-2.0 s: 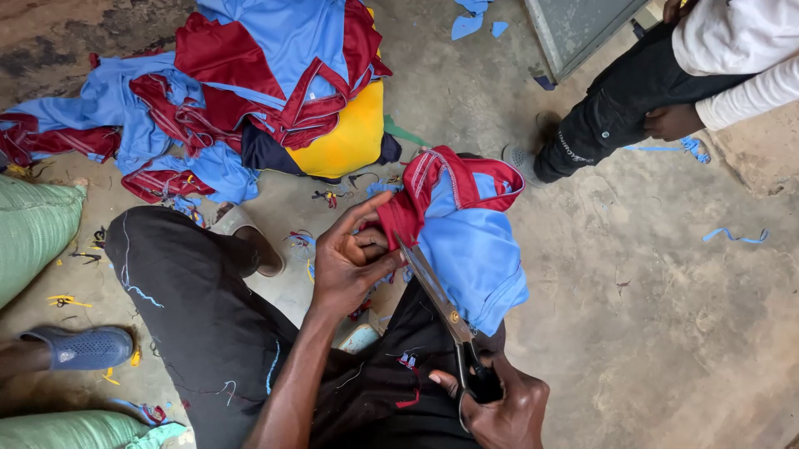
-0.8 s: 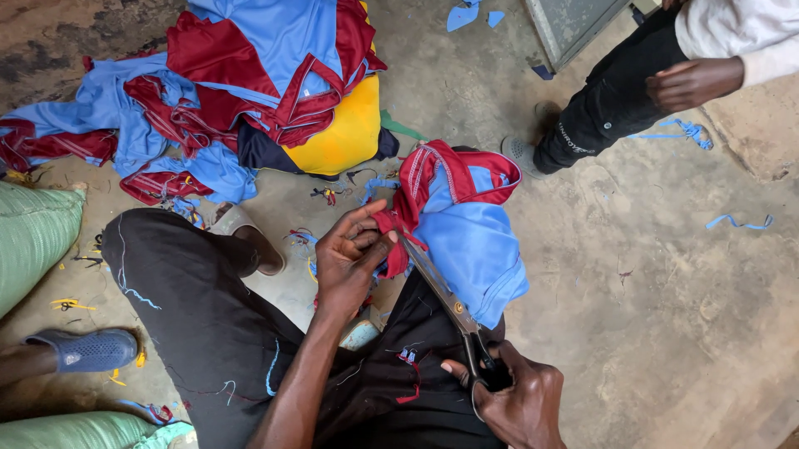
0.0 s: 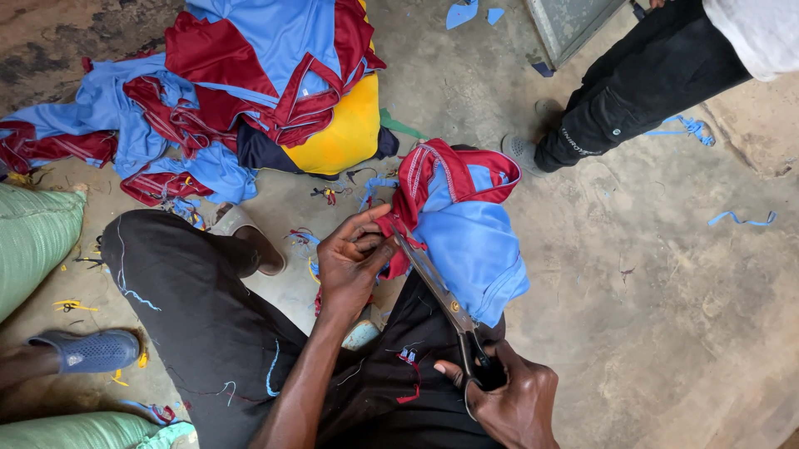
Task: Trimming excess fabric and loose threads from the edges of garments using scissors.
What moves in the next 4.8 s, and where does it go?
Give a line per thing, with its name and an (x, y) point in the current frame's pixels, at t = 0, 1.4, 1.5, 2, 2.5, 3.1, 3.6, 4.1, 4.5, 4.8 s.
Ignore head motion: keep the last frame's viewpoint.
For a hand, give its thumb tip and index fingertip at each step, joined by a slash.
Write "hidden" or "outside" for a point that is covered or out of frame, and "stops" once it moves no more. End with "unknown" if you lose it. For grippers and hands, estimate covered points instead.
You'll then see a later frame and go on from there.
large black-handled tailor scissors: (454, 308) (456, 306) (457, 305) (458, 303) (453, 329) (468, 304) (466, 305) (460, 303) (465, 308) (459, 315)
left hand: (397, 248)/(386, 208) (408, 254)/(400, 213) (411, 256)/(403, 215) (414, 259)/(407, 218) (379, 241)/(375, 206) (402, 259)/(401, 231) (371, 229)/(376, 222) (391, 244)/(386, 222) (358, 231)/(356, 230) (357, 234)/(355, 228)
right hand: (448, 364)/(485, 370) (457, 365)/(482, 371) (445, 362)/(482, 368) (453, 355)/(483, 362) (467, 380)/(480, 377) (488, 369)/(490, 357) (486, 375)/(490, 358) (485, 376)/(485, 354) (490, 384)/(487, 360) (487, 364)/(500, 357)

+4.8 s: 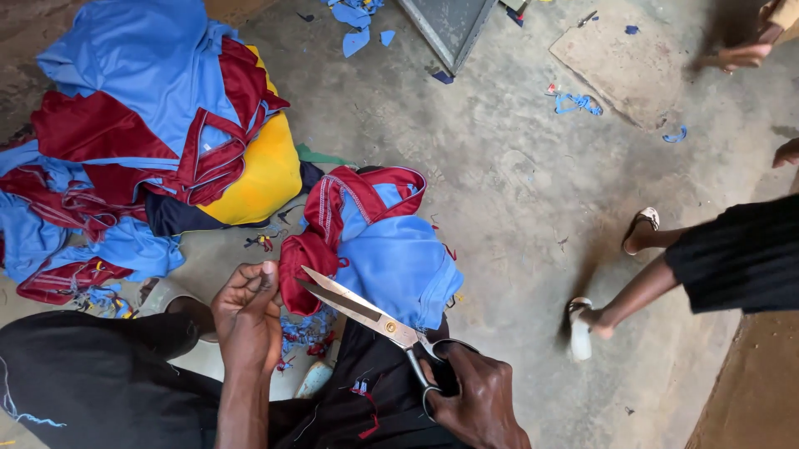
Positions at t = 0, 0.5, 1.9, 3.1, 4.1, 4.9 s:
large black-handled tailor scissors: (391, 328) (389, 327) (397, 308) (396, 321) (453, 264) (456, 266)
light blue and maroon garment: (372, 246) (370, 249) (370, 243) (365, 246) (365, 243) (368, 311)
left hand: (271, 275)/(268, 269) (283, 273)/(284, 272) (286, 274)/(280, 272) (278, 272)/(273, 274) (287, 271)/(281, 252) (341, 398)/(347, 387)
right hand: (428, 368)/(438, 358) (429, 377)/(435, 359) (436, 354)/(442, 341) (447, 377)/(444, 346) (439, 313)/(459, 326) (439, 303)/(450, 320)

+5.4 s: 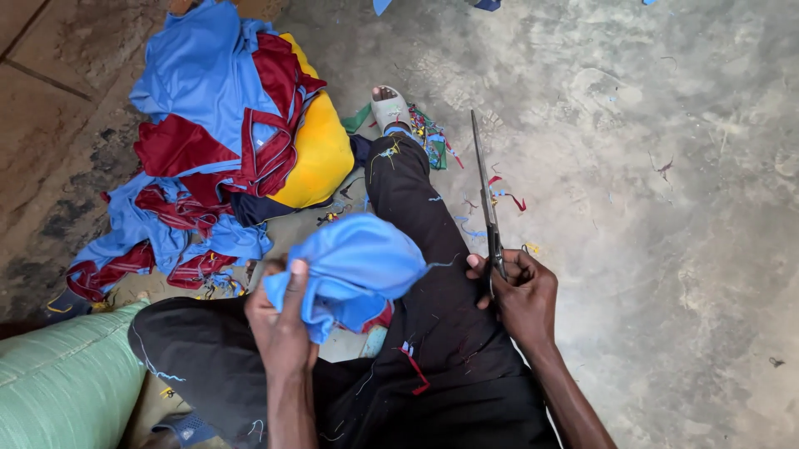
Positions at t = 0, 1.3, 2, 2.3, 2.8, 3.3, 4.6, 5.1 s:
large black-handled tailor scissors: (488, 207) (455, 193) (513, 178) (498, 230) (484, 294) (524, 340) (502, 339) (492, 333)
light blue and maroon garment: (353, 268) (381, 238) (402, 218) (412, 220) (403, 224) (383, 222) (392, 222) (393, 220)
left hand: (298, 269)/(294, 293) (320, 290)/(342, 260) (325, 220)/(305, 186) (383, 272)/(403, 289) (357, 266)/(357, 258) (371, 283)/(366, 262) (407, 306)/(375, 246) (410, 306)/(380, 246)
right hand: (476, 261)/(485, 268) (445, 249)/(461, 249) (481, 255)/(503, 248) (488, 297)/(501, 305) (488, 373)/(514, 358) (540, 430)/(561, 384) (524, 403)/(531, 394) (496, 401)/(530, 395)

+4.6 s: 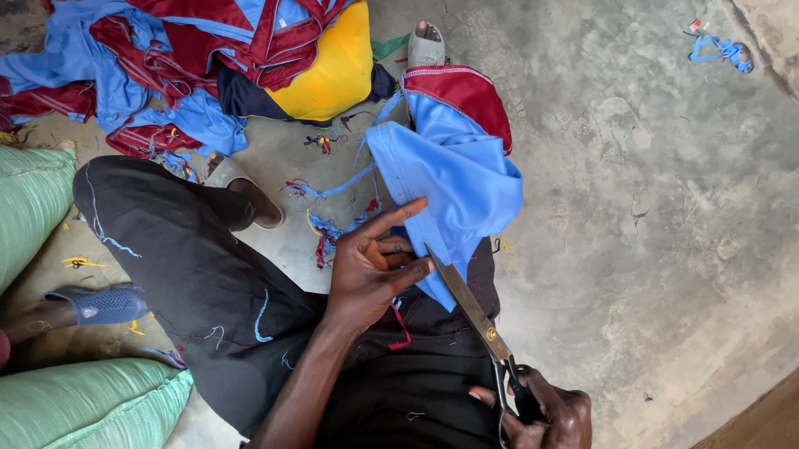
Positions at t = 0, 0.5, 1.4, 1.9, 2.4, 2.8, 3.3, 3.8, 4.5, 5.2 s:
large black-handled tailor scissors: (491, 335) (486, 327) (481, 314) (482, 309) (482, 305) (483, 300) (545, 245) (525, 268) (472, 291) (461, 300)
light blue and maroon garment: (449, 185) (450, 183) (451, 186) (453, 189) (455, 191) (452, 193) (455, 200) (439, 208) (438, 197) (434, 189)
left hand: (433, 276)/(422, 202) (435, 277)/(426, 204) (427, 258)/(416, 190) (424, 239)/(419, 185) (420, 232)/(418, 180) (430, 242)/(411, 172) (444, 318)/(499, 241) (382, 177)/(361, 89) (385, 204)/(385, 162) (376, 221)/(379, 199)
right hand: (492, 400)/(503, 394) (470, 391)/(503, 395) (466, 377)/(506, 381) (467, 369)/(500, 375) (468, 365)/(498, 372) (484, 367)/(495, 368) (489, 294)/(520, 296) (484, 339)/(498, 334) (448, 369)/(487, 366) (447, 376)/(484, 373)

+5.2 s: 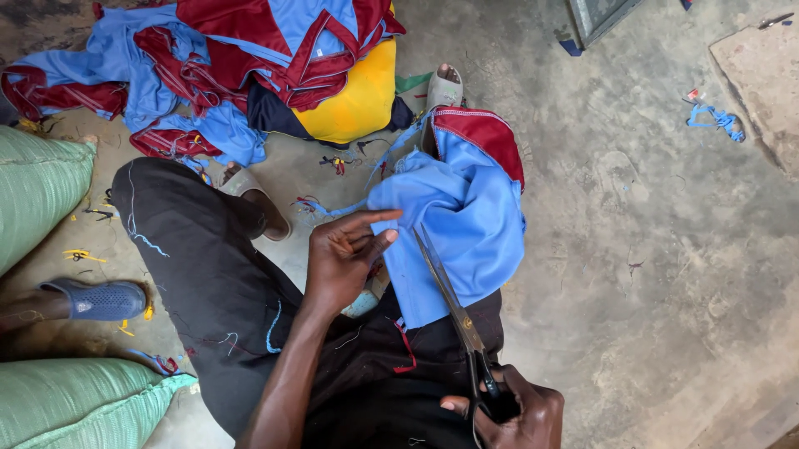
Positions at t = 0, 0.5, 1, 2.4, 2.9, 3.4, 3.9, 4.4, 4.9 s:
light blue and maroon garment: (453, 215) (456, 210) (457, 208) (465, 210) (467, 210) stops
left hand: (396, 240)/(402, 219) (388, 229)/(386, 209) (419, 272)/(409, 193) (428, 287)/(423, 195) (428, 249)/(424, 199) (428, 243)/(429, 202) (436, 262)/(426, 194) (435, 263)/(420, 192) (443, 281)/(429, 190)
right hand: (447, 398)/(484, 399) (448, 407)/(485, 398) (450, 407)/(487, 394) (444, 395)/(489, 402) (447, 385)/(486, 400) (460, 382)/(485, 390) (466, 385)/(484, 383) (454, 382)/(490, 389) (452, 376)/(495, 388)

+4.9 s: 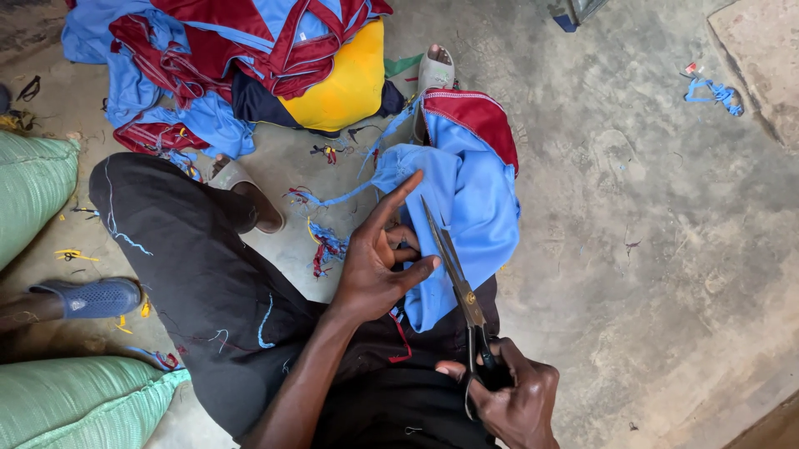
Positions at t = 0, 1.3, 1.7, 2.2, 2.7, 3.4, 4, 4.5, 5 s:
large black-handled tailor scissors: (468, 299) (472, 293) (497, 294) (486, 295) (485, 298) (501, 292) (571, 261) (549, 273) (585, 231)
light blue and maroon garment: (461, 200) (458, 201) (455, 203) (459, 200) (456, 201) (457, 203) (462, 212) (460, 79) (500, 234)
left hand: (436, 268)/(418, 175) (432, 246)/(411, 170) (404, 205)/(406, 194) (424, 223)/(422, 218) (430, 237)/(429, 231) (440, 249)/(429, 245) (484, 275)/(462, 253) (444, 25)/outside (604, 337)/(673, 313)
right hand: (448, 363)/(492, 374) (477, 360)/(494, 372) (492, 356)/(508, 354) (493, 371)/(519, 340) (485, 366)/(509, 364) (479, 347)/(498, 372) (497, 313)/(524, 322) (507, 342)/(510, 344) (549, 345)/(546, 358)

